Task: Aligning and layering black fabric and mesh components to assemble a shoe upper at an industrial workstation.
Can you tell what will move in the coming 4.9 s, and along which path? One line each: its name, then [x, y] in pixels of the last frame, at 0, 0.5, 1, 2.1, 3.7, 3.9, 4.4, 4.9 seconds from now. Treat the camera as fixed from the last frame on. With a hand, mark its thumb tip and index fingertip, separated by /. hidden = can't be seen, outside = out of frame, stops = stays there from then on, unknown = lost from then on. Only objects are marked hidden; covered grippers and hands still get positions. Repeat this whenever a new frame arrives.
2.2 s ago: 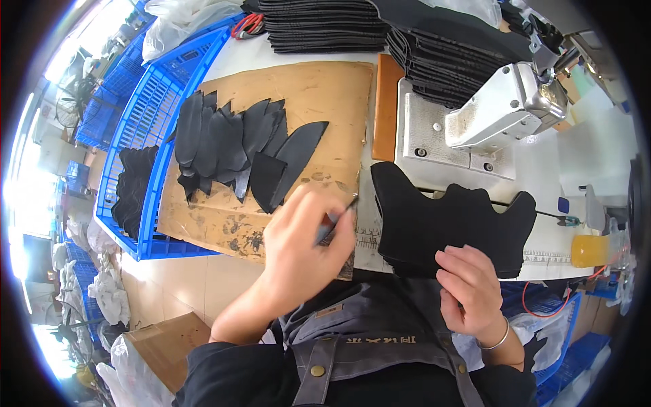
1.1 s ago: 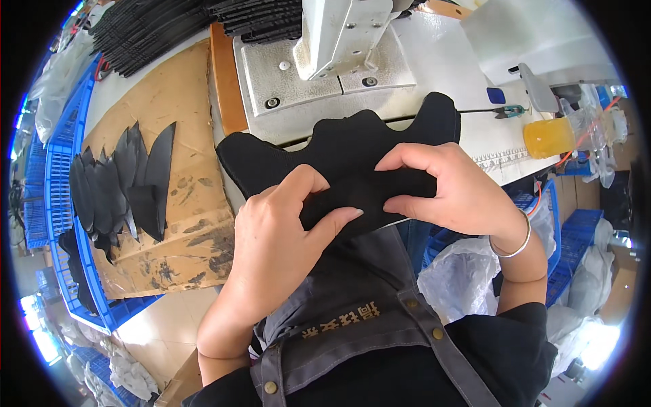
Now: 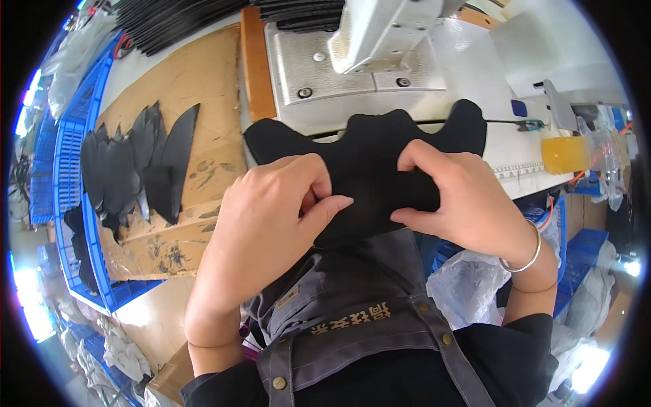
black winged shoe upper panel: [374, 155] [374, 155] [374, 155] [374, 155] outside hidden outside outside
black leaf-shaped fabric piece: [374, 193] [371, 201] [384, 200] [395, 183] hidden hidden hidden hidden
left hand: [338, 204]/[314, 193] [339, 197]/[315, 194] [378, 237]/[384, 179] [383, 236]/[404, 189] unknown
right hand: [404, 216]/[413, 173] [405, 214]/[414, 168] [400, 212]/[412, 171] [438, 190]/[458, 184] [433, 204]/[426, 170] [439, 199]/[434, 171] [434, 205]/[426, 181] [432, 207]/[420, 187]

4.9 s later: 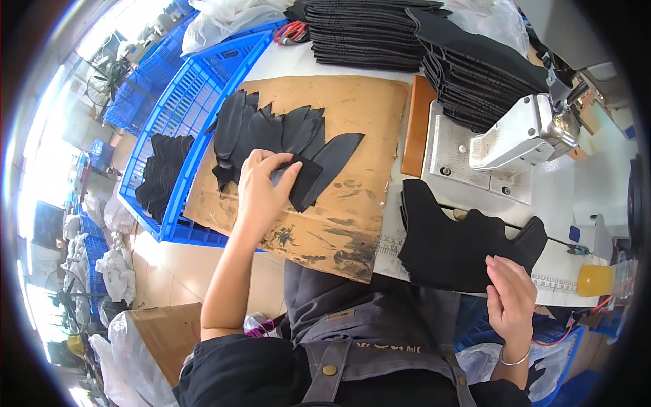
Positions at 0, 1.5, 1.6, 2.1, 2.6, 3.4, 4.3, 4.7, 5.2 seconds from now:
black leaf-shaped fabric piece: [302, 180] [239, 252] [268, 242] [338, 250] [434, 272] [470, 268] [469, 269] [468, 267] [458, 266]
left hand: [298, 168]/[289, 163] [201, 246]/[207, 244] [234, 233]/[241, 230] [326, 213]/[330, 211] [418, 235]/[417, 230] [453, 270]/[436, 253] [449, 273]/[435, 252] [450, 273]/[438, 250] [440, 261]/[425, 246]
right hand: [490, 285]/[490, 267] [355, 143]/[323, 124] [352, 129]/[331, 110] [389, 260]/[380, 234] [457, 286]/[449, 252] [492, 285]/[499, 257] [485, 289]/[494, 260] [470, 289]/[490, 245] [469, 288]/[494, 238]

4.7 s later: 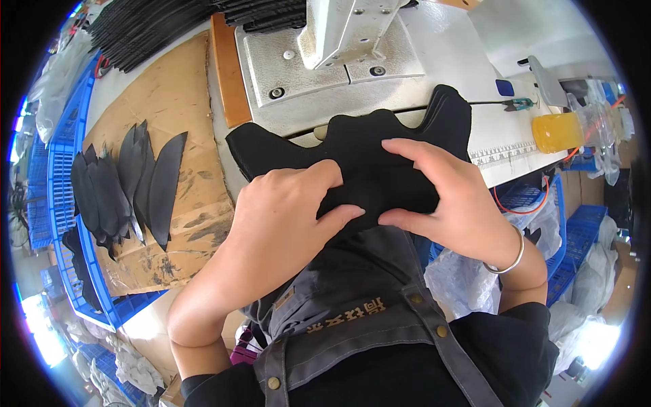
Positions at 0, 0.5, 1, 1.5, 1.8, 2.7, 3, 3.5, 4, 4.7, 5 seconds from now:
black winged shoe upper panel: [358, 148] [358, 148] [358, 148] [358, 148] [358, 148] [358, 148] [358, 148] [358, 148] [358, 148] [358, 148] [381, 161]
black leaf-shaped fabric piece: [374, 191] [359, 197] [361, 199] [388, 194] [388, 187] [410, 182] [410, 182] [410, 182] [410, 182] [410, 182] [412, 203]
left hand: [354, 211]/[321, 193] [331, 205]/[301, 197] [333, 206]/[306, 197] [364, 241]/[369, 180] [377, 244]/[378, 175] [372, 238]/[392, 179] [384, 229]/[402, 176] [408, 215]/[413, 149] [397, 219]/[416, 150] [405, 220]/[430, 161] [395, 210]/[419, 153]
right hand: [394, 215]/[389, 151] [392, 214]/[390, 139] [393, 214]/[388, 141] [393, 211]/[390, 141] [426, 185]/[416, 149] [421, 183]/[415, 154] [437, 179]/[429, 158] [461, 181]/[456, 159] [447, 196]/[445, 163] [457, 194]/[454, 182] [470, 208]/[478, 220]

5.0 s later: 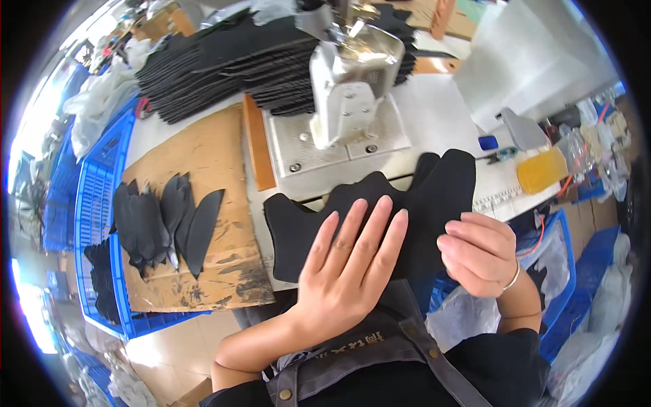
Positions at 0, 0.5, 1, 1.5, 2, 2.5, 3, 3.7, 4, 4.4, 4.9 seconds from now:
black winged shoe upper panel: [371, 219] [297, 241] [306, 29] [262, 33] [262, 33] [262, 33] [262, 33] hidden hidden hidden hidden
black leaf-shaped fabric piece: [392, 249] [302, 266] hidden hidden hidden hidden hidden hidden hidden hidden hidden
black leaf-shaped fabric piece: [201, 230] [201, 230] [201, 230] [201, 230] [202, 243] [196, 260] [218, 362] [344, 249] [375, 245] stops
left hand: [379, 255]/[392, 212] [247, 272]/[249, 230] [285, 18]/[287, 15] [218, 67]/[210, 50] [223, 208]/[214, 196] [204, 285]/[200, 276] [207, 357]/[209, 359] [310, 272]/[331, 225] [365, 264]/[345, 249] [363, 256]/[338, 242] [363, 258]/[340, 244]
right hand: [440, 251]/[443, 259] [351, 270]/[334, 247] [385, 259]/[366, 236] [393, 256]/[371, 234] [347, 252]/[323, 236] [206, 234]/[179, 226] [188, 200]/[166, 190] [382, 253]/[379, 236] [396, 254]/[398, 236] [395, 254]/[394, 225] [397, 256]/[395, 226]

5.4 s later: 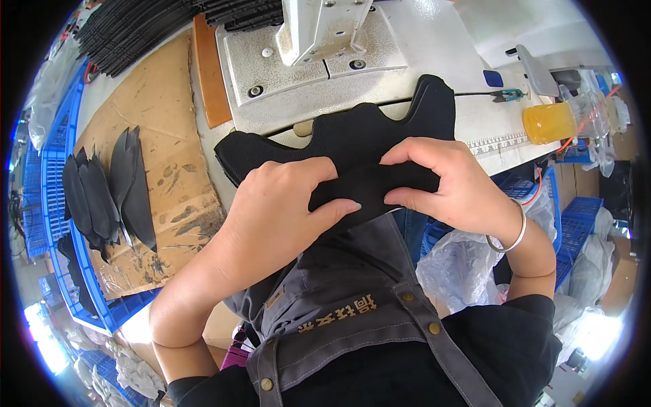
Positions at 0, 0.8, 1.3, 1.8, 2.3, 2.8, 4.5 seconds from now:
black leaf-shaped fabric piece: [368, 187] [352, 194] [349, 198] [382, 183] [370, 181] [376, 174] hidden
left hand: [350, 210]/[319, 187] [329, 208]/[292, 203] [325, 208]/[290, 204] [363, 263]/[372, 190] [352, 251]/[381, 194] [354, 233]/[376, 190] [129, 144]/[119, 135]
right hand: [391, 200]/[391, 163] [386, 207]/[390, 160] [386, 207]/[393, 162] [384, 191]/[388, 158] [419, 175]/[418, 157] [428, 184]/[424, 167] [400, 155]/[394, 145]

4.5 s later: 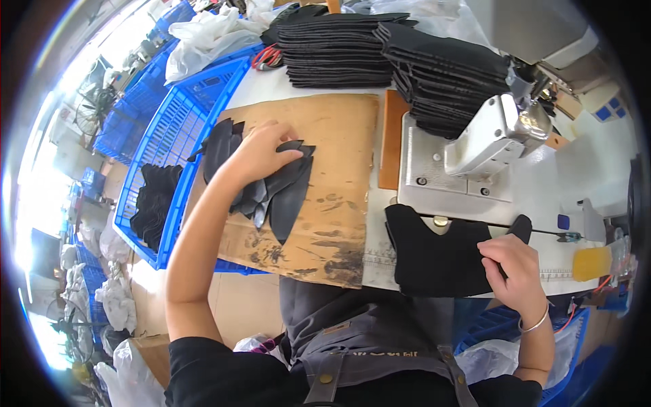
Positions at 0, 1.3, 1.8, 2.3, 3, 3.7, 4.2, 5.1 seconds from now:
black leaf-shaped fabric piece: hidden [253, 174] [258, 177] [267, 165] [431, 257] [468, 274] [458, 274] [456, 275]
left hand: [300, 153]/[292, 139] [217, 123]/[210, 119] [250, 221]/[248, 212] [249, 222]/[247, 218] [387, 256]/[394, 253] [449, 281]/[437, 271] [440, 279]/[422, 262] [440, 280]/[426, 264]
right hand: [486, 259]/[487, 251] [338, 210]/[340, 204] [271, 202]/[268, 188] [270, 146]/[276, 149] [483, 202]/[469, 211] [491, 277]/[503, 276] [480, 287]/[500, 285] [476, 286]/[494, 287]

